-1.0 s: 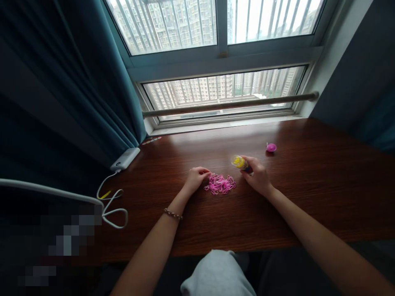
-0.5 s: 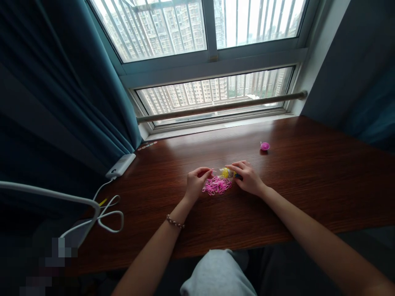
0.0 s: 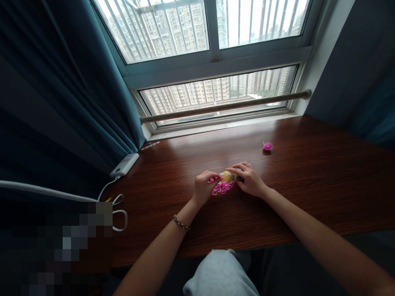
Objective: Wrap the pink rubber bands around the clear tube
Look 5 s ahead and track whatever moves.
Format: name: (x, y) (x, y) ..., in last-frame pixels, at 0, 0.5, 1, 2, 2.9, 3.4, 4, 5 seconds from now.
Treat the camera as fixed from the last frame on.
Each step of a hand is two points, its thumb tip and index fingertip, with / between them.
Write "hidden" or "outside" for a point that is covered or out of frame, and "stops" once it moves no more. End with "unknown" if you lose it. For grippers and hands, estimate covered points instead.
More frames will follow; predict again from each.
clear tube with colorful contents: (230, 176) (230, 170) (223, 170) (209, 170) (220, 174) (217, 173) (212, 169) (235, 162)
left hand: (221, 179)/(221, 179) (221, 178)/(218, 164) unknown
right hand: (237, 179)/(227, 169) (234, 177)/(229, 164) (226, 184)/(226, 180) (231, 185)/(230, 186) (232, 175)/(233, 175) (228, 179)/(224, 172) (231, 176)/(229, 162) (237, 171)/(237, 160)

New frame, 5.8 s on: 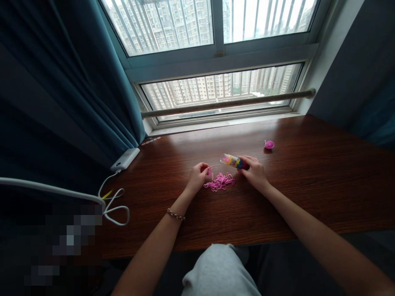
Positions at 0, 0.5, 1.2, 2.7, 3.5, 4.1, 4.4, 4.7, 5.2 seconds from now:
clear tube with colorful contents: (236, 162) (228, 169) (228, 168) (202, 160) (219, 171) (218, 174) (217, 170) (215, 167) (229, 169)
left hand: (210, 168)/(211, 169) (215, 169)/(216, 169) (213, 168)/(213, 163) (206, 164)/(202, 156) (218, 176)/(222, 167) (222, 179)/(226, 170) (223, 178)/(226, 168) (220, 174)/(218, 163) (226, 177)/(221, 162)
right hand: (240, 168)/(237, 158) (235, 173)/(231, 163) (235, 173)/(232, 163) (228, 183)/(227, 179) (231, 174)/(231, 174) (232, 188)/(221, 174) (230, 185)/(222, 170) (234, 177)/(227, 167) (229, 177)/(229, 162)

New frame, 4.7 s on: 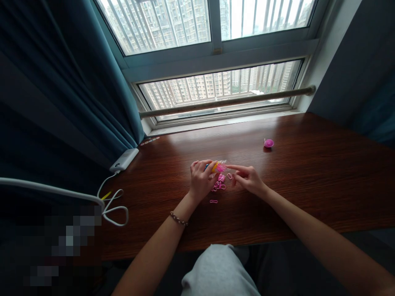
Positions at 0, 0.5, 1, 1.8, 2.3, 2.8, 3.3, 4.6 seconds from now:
clear tube with colorful contents: (214, 167) (229, 169) (237, 158) (231, 168) (229, 171) (228, 172) (229, 172) (207, 166)
left hand: (219, 174)/(218, 163) (225, 177)/(220, 162) (207, 187)/(207, 181) (214, 170)/(212, 171) (214, 172)/(216, 169) (215, 173)/(219, 175) (216, 170)/(215, 172) (209, 170)/(208, 160)
right hand: (233, 177)/(226, 167) (229, 177)/(229, 162) (235, 168)/(237, 158) (235, 173)/(231, 162) (232, 176)/(229, 165) (233, 177)/(229, 165) (232, 177)/(228, 166) (226, 182)/(221, 182)

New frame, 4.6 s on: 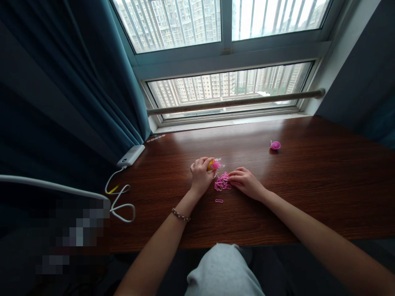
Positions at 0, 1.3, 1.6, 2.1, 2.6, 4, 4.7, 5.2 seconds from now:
clear tube with colorful contents: (212, 165) (222, 172) (221, 171) (223, 171) (224, 172) (246, 157) (244, 159) (237, 167)
left hand: (214, 169)/(214, 160) (227, 178)/(229, 168) (228, 176)/(228, 166) (229, 177)/(229, 167) (229, 177)/(229, 167) (221, 177)/(217, 175) (218, 174)/(219, 175) (218, 168)/(219, 169)
right hand: (231, 182)/(227, 182) (232, 182)/(226, 174) (231, 184)/(227, 171) (239, 173)/(235, 172) (239, 173)/(237, 168) (243, 166)/(247, 155) (242, 168)/(246, 156) (242, 173)/(238, 162)

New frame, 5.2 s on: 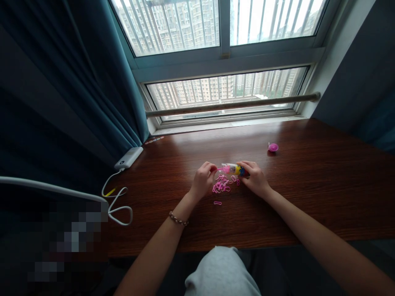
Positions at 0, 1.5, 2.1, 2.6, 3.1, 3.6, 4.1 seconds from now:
clear tube with colorful contents: (235, 169) (237, 166) (240, 161) (235, 169) (233, 173) (234, 172) (234, 166)
left hand: (217, 170)/(218, 172) (212, 167)/(211, 156) (219, 185)/(217, 186) (218, 170)/(215, 172) (218, 170)/(218, 172) (220, 171)/(228, 172) (220, 171)/(218, 160)

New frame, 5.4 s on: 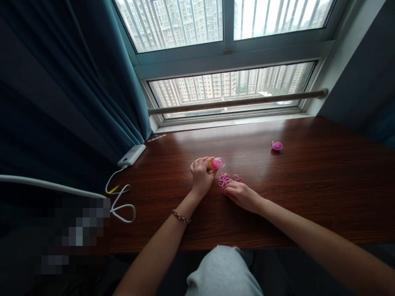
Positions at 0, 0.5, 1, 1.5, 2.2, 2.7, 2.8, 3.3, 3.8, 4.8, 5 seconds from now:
clear tube with colorful contents: (213, 164) (220, 170) (226, 174) (227, 175) (208, 161) (228, 169) (229, 169) (242, 159) (242, 162) (235, 171) (237, 170)
left hand: (216, 169)/(215, 159) (222, 175)/(223, 165) (229, 180)/(231, 169) (234, 182)/(234, 170) (213, 164)/(208, 155) (229, 175)/(228, 165) (230, 176)/(230, 163) (221, 181)/(220, 177) (218, 172)/(216, 173) (224, 172)/(225, 172) (225, 171)/(229, 173)
right hand: (226, 193)/(223, 199) (237, 174)/(237, 172) (237, 173)/(242, 171) (236, 176)/(236, 169) (240, 174)/(239, 176) (233, 182)/(231, 165) (234, 181)/(232, 166) (241, 169)/(244, 158) (243, 170)/(244, 160) (241, 175)/(235, 165) (242, 175)/(237, 164)

